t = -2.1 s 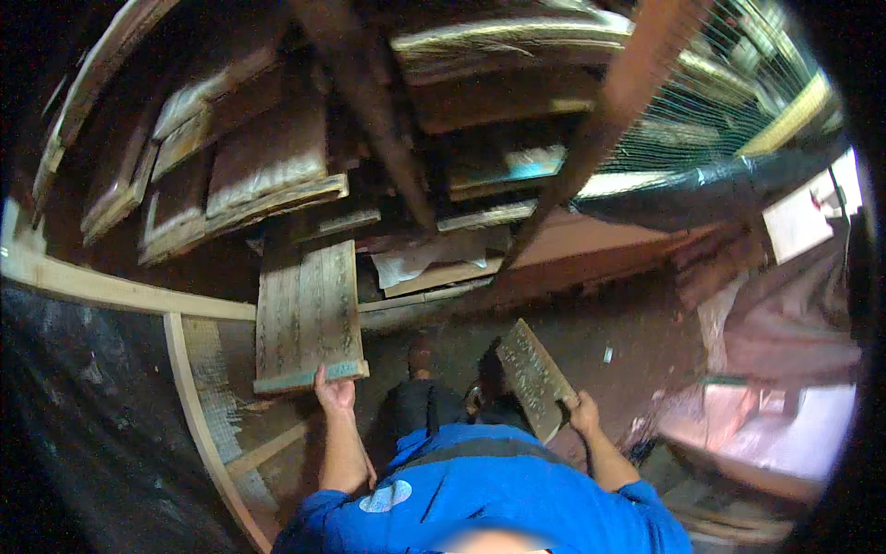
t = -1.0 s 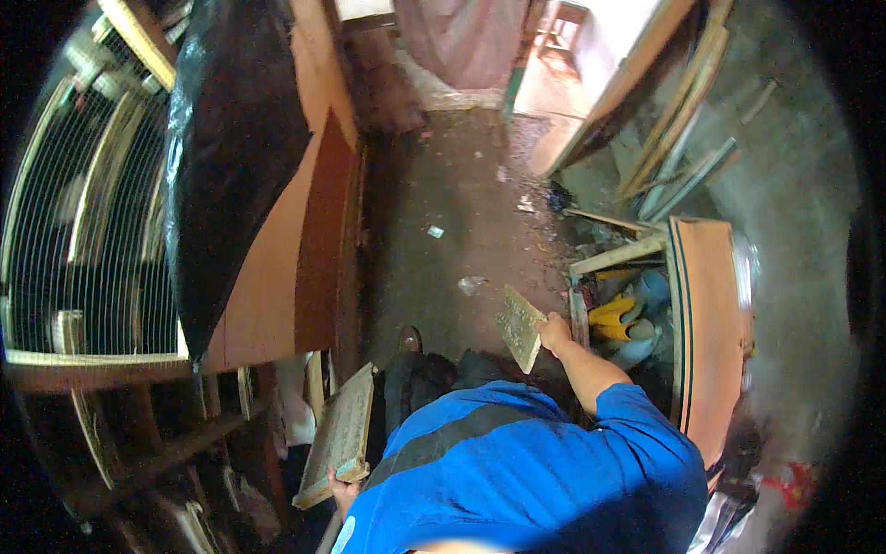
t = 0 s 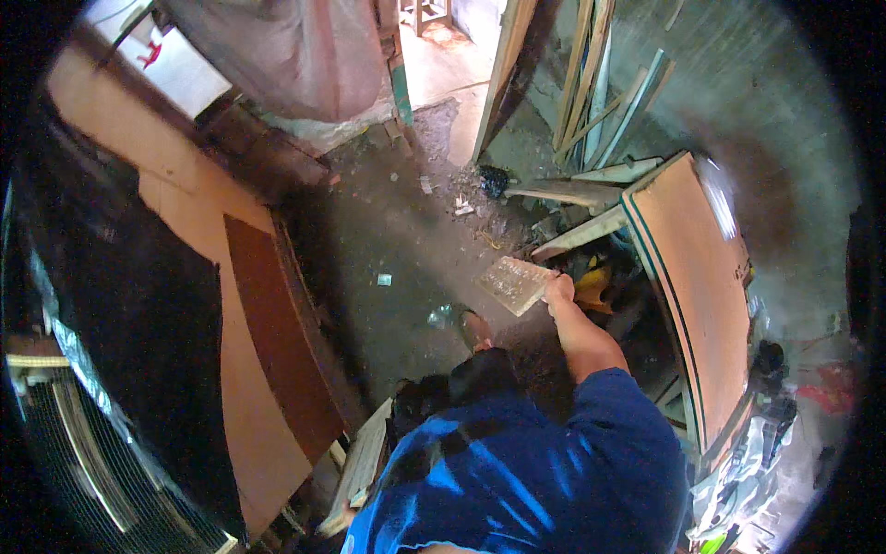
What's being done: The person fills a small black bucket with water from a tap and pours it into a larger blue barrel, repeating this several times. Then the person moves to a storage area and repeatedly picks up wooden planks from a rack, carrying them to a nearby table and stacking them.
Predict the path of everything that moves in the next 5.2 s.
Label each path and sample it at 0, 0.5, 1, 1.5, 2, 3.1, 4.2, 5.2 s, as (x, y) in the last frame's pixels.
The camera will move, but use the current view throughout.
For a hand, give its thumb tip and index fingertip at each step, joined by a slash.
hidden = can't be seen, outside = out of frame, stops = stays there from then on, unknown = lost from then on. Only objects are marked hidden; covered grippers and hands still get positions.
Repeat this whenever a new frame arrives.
small speckled wooden board: (516, 284) (529, 243) (535, 227) stops
wooden board with blue end strip: (360, 468) (377, 436) (379, 406) (396, 322) (493, 360) (572, 280) (570, 260) (565, 298)
left hand: (332, 486)/(345, 483) (340, 480)/(349, 482) (340, 452)/(349, 453) (387, 381)/(369, 375) (440, 386)/(435, 360) (410, 499)/(408, 496) (426, 494)/(409, 490) (225, 534)/(225, 547)
right hand: (550, 274)/(557, 278) (556, 228)/(561, 236) (555, 232)/(568, 226) (497, 292)/(494, 261) (482, 376)/(469, 354) (550, 293)/(558, 283) (580, 282)/(591, 265) (549, 281)/(549, 281)

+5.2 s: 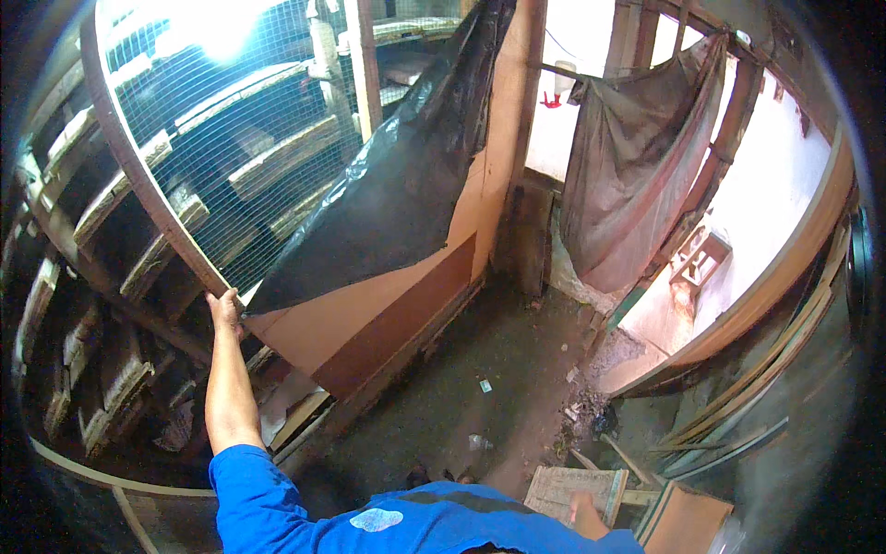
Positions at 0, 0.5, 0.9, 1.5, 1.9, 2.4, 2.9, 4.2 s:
wood and wire mesh door with black plastic: (374, 194) (353, 229) (414, 228) (528, 233) (562, 240) (586, 232) (604, 220) (616, 237)
left hand: (234, 289)/(211, 289) (269, 348)/(234, 325) (358, 435)/(300, 385) (487, 492)/(505, 447) (439, 445)/(431, 418) (362, 496)/(354, 492) (353, 431)/(347, 431) (319, 407)/(317, 407)
right hand: (566, 492)/(565, 493) (534, 449)/(538, 445) (470, 403)/(475, 377) (505, 437)/(551, 424) (620, 407)/(659, 401) (693, 363)/(725, 354) (626, 281)/(662, 273) (604, 259)/(624, 255)

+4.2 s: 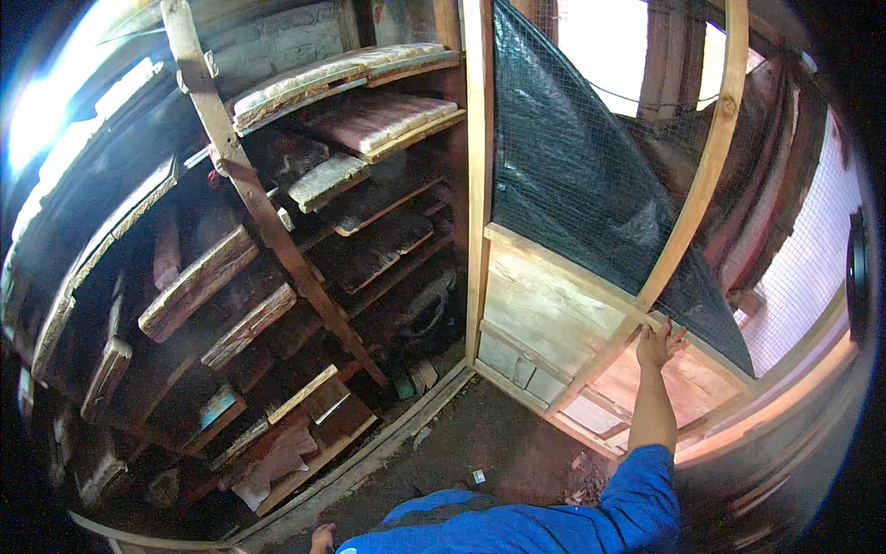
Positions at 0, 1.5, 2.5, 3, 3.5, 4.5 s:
wood and wire mesh door with black plastic: (651, 284) (611, 287) (413, 120) stops
long mould-spotted wooden plank: (104, 249) (104, 249) (96, 252) (49, 362) hidden (211, 534)
left hand: (336, 522)/(334, 519) (322, 541)/(320, 543) (287, 550)/(292, 551) (238, 485)/(249, 478) (106, 437)/(127, 399) (239, 422)/(255, 416)
right hand: (648, 328)/(670, 318) (509, 334)/(520, 324) (133, 224)/(145, 221) (128, 344)/(122, 332) outside/(272, 537) (244, 540)/(270, 553)

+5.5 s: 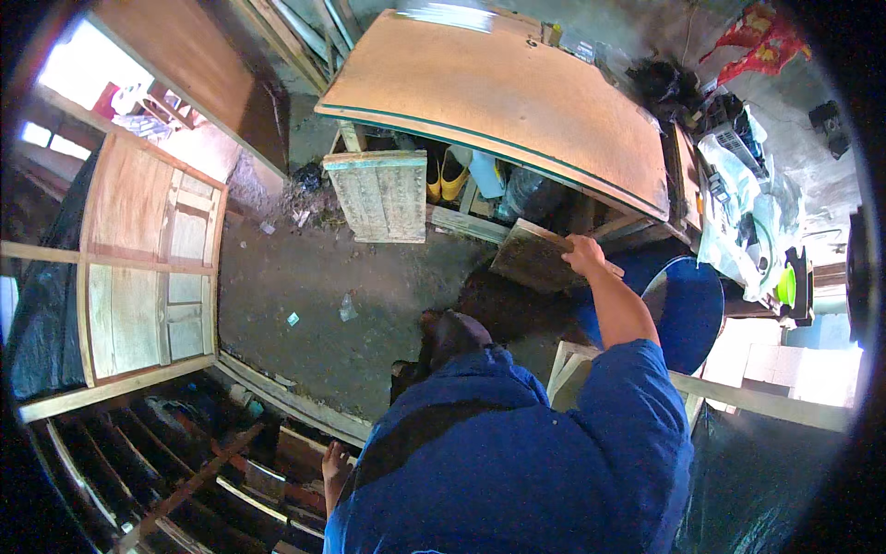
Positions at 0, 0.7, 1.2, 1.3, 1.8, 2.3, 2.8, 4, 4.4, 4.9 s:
long mould-spotted wooden plank: (543, 259) (565, 241) hidden hidden hidden hidden hidden hidden hidden hidden
left hand: (346, 449)/(341, 439) (351, 439)/(339, 426) (341, 462)/(335, 464) (336, 489)/(332, 491) outside unknown
right hand: (566, 255)/(569, 241) (602, 235)/(609, 211) (493, 217)/(505, 208) (466, 203)/(469, 190) (386, 203)/(385, 199) (398, 232)/(397, 227) (394, 245)/(393, 240) outside outside outside

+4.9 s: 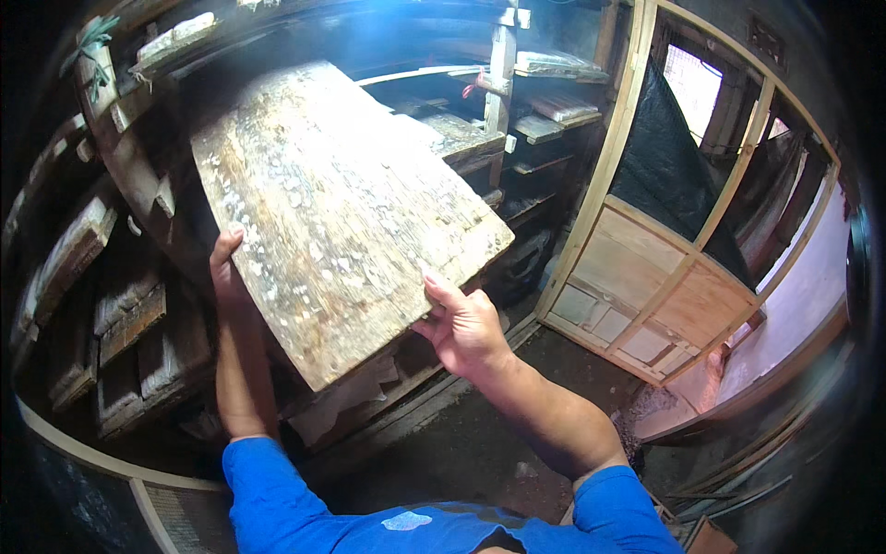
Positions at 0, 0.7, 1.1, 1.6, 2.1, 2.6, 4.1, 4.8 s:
wide worn mould-spotted wooden plank: (339, 222) (385, 262) (487, 333) (551, 404) (577, 528) outside hidden hidden
mould-spotted plank with end batten: (297, 181) (297, 181) (297, 181) (297, 181) (297, 181) (297, 181) (297, 181) (290, 158)
left hand: (235, 234)/(264, 212) (383, 396)/(392, 359) (483, 496)/(487, 470) (446, 486)/(454, 474) (416, 387)/(428, 381) (417, 390)/(418, 386) (325, 313)/(321, 314) (234, 223)/(240, 220)
right hand: (431, 282)/(424, 271) (562, 378)/(546, 369) (641, 460)/(635, 455) (661, 549)/(684, 524) (539, 541)/(563, 539) outside (601, 529)/(609, 530) (570, 486)/(577, 482)

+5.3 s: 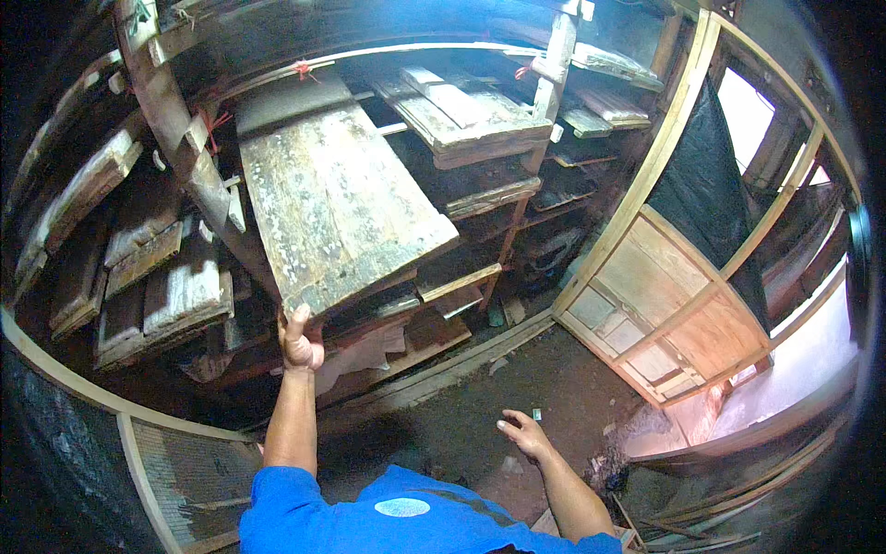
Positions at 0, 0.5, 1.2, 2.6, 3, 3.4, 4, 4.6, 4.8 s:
mould-spotted plank with end batten: (336, 194) (366, 247) (396, 277) (520, 542) outside outside outside hidden hidden
left hand: (303, 311)/(295, 285) (400, 412)/(388, 380) (337, 326)/(348, 315) (424, 431)/(424, 427) (413, 426)/(412, 419) (438, 424)/(438, 418) (495, 341)/(498, 329) (433, 104)/(416, 100) (438, 90)/(415, 87)
right hand: (499, 424)/(505, 413) (460, 351)/(445, 346) (498, 405)/(490, 399) outside outside outside outside (543, 544)/(575, 548) (541, 531)/(571, 534)

